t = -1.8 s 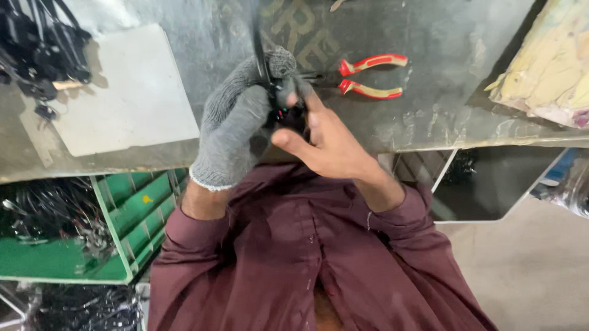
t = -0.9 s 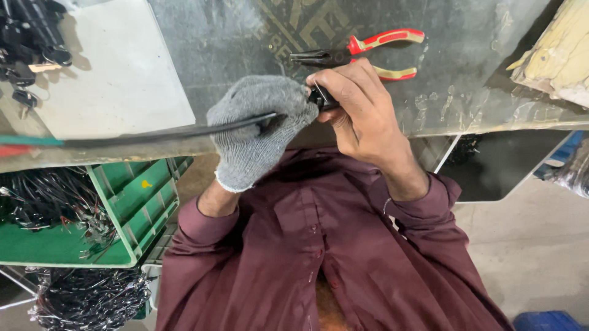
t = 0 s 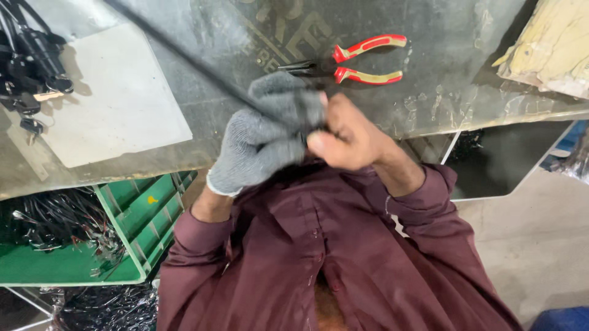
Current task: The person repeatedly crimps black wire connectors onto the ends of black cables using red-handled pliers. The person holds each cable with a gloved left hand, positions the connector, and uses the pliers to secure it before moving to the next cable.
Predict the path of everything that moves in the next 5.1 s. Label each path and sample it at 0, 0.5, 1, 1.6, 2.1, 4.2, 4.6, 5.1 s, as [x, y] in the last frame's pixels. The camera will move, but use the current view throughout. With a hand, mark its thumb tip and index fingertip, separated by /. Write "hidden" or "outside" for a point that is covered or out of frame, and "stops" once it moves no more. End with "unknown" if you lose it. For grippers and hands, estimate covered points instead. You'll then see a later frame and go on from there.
red-handled pliers: [348, 64] [348, 64] [385, 73] [330, 109] [326, 115] [345, 48] stops
black cable with switch connector: [281, 120] [284, 85] [297, 106] [297, 126] [293, 119] hidden hidden hidden
black cable with switch connector: hidden hidden hidden hidden hidden hidden [351, 100] [283, 166]
left hand: [312, 150]/[322, 120] [290, 104]/[290, 63] [284, 137]/[294, 113] [287, 123]/[287, 69] [301, 135]/[271, 86] [342, 113]/[323, 49] [355, 131]/[347, 68] [296, 147]/[285, 93]
right hand: [310, 148]/[286, 126] [304, 104]/[307, 65] [368, 113]/[362, 70] [304, 101]/[334, 93] [320, 121]/[329, 102] outside [505, 6]/[451, 48] [295, 174]/[294, 155]

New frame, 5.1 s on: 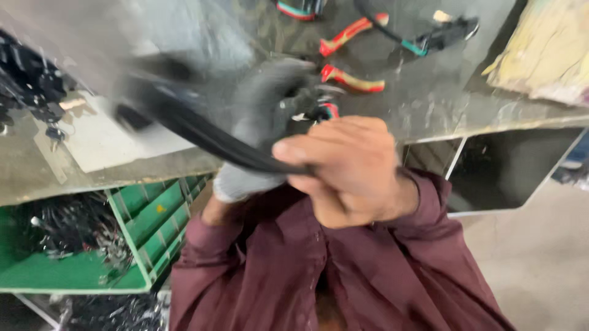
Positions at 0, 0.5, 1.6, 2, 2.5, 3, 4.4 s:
red-handled pliers: [335, 59] [335, 59] [335, 59] [335, 59] [335, 59] [335, 59] [323, 110]
black cable with switch connector: [276, 164] [304, 109] [270, 101] [271, 119] [301, 94] [274, 127] [301, 126]
left hand: [289, 148]/[280, 98] [287, 156]/[290, 144] [281, 107]/[282, 93] [294, 124]/[267, 95] [299, 122]/[275, 77] [305, 166]/[308, 141] [295, 129]/[291, 84]
right hand: [287, 171]/[286, 152] [323, 159]/[326, 143] [304, 123]/[300, 91] [308, 120]/[303, 95] [312, 112]/[306, 101] [310, 154]/[290, 137] [317, 117]/[326, 99]

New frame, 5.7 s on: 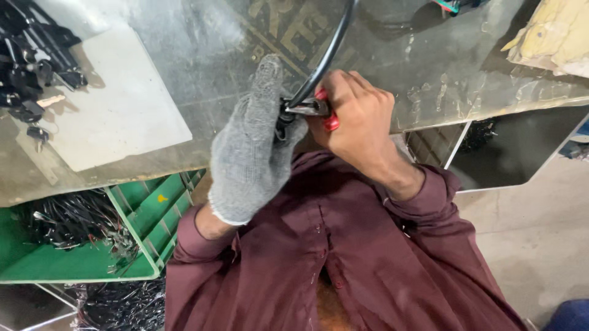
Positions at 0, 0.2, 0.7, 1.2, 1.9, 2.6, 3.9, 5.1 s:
red-handled pliers: [324, 109] [322, 120] [301, 107] [326, 59] stops
black cable with switch connector: [294, 103] [309, 147] [280, 102] hidden hidden hidden hidden hidden
black cable with switch connector: [453, 6] [453, 6] [453, 6] outside [262, 176] [388, 165] [273, 117] [284, 96]
left hand: [300, 131]/[274, 73] [303, 176]/[307, 107] [272, 126]/[249, 81] [212, 112]/[159, 74] [289, 113]/[316, 88] [357, 134]/[347, 96] [294, 118]/[279, 103] [302, 113]/[283, 66]
right hand: [308, 111]/[327, 94] [290, 117]/[312, 99] [284, 102]/[305, 69] outside [304, 188]/[309, 166] [388, 152]/[336, 138] [317, 112]/[308, 81] [308, 110]/[311, 78]

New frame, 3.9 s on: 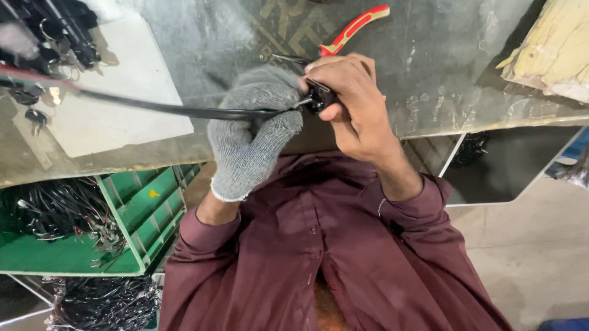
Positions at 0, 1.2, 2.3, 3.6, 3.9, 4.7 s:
red-handled pliers: [335, 52] [335, 52] [335, 52] [337, 110] [327, 104] [326, 113]
black cable with switch connector: [281, 110] [292, 92] [294, 99] [306, 129] [293, 114] [305, 99]
left hand: [297, 117]/[283, 101] [305, 112]/[290, 66] [301, 124]/[309, 116] [292, 159]/[291, 104] [309, 136]/[280, 69] [299, 132]/[283, 76]
right hand: [320, 112]/[313, 81] [311, 110]/[316, 80] [310, 136]/[299, 98] [296, 105]/[337, 94] [316, 116]/[321, 87] [311, 116]/[329, 100]

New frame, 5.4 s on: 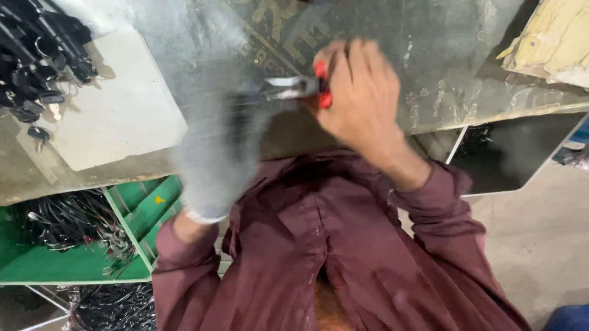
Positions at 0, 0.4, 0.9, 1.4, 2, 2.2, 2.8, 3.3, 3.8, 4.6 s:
red-handled pliers: [315, 87] [345, 58] stops
black cable with switch connector: hidden hidden [282, 125] [301, 177] [410, 150] [383, 165] [270, 99] [275, 113] [295, 90] [280, 117]
left hand: [241, 117]/[214, 88] [141, 90]/[64, 66] [297, 163]/[292, 137] [317, 114]/[332, 76] [357, 194]/[339, 139] [373, 190]/[359, 145] [277, 115]/[281, 98] [282, 122]/[268, 95] [301, 119]/[280, 87] [297, 137]/[301, 125]

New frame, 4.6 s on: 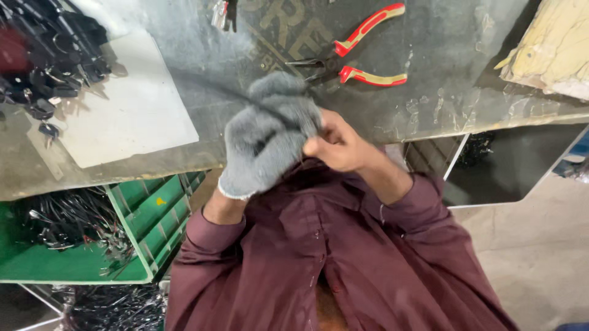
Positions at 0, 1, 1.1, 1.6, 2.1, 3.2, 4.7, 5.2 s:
red-handled pliers: [352, 62] [328, 108] [332, 113] [324, 116] [322, 123] [329, 119] [371, 48] [371, 48]
black cable with switch connector: [283, 120] [306, 129] [305, 125] [291, 122] [300, 114] [309, 137] hidden hidden
left hand: [299, 138]/[304, 127] [286, 144]/[289, 90] [288, 129]/[288, 79] [300, 136]/[267, 90] [277, 143]/[271, 100] [294, 165]/[304, 108] [274, 7]/outside [251, 106]/[257, 89]
right hand: [306, 146]/[293, 128] [322, 114]/[338, 95] [309, 107]/[337, 93] [318, 121]/[326, 99] [314, 131]/[324, 105] [291, 107]/[321, 101] [340, 55]/[393, 16] [285, 100]/[271, 100]

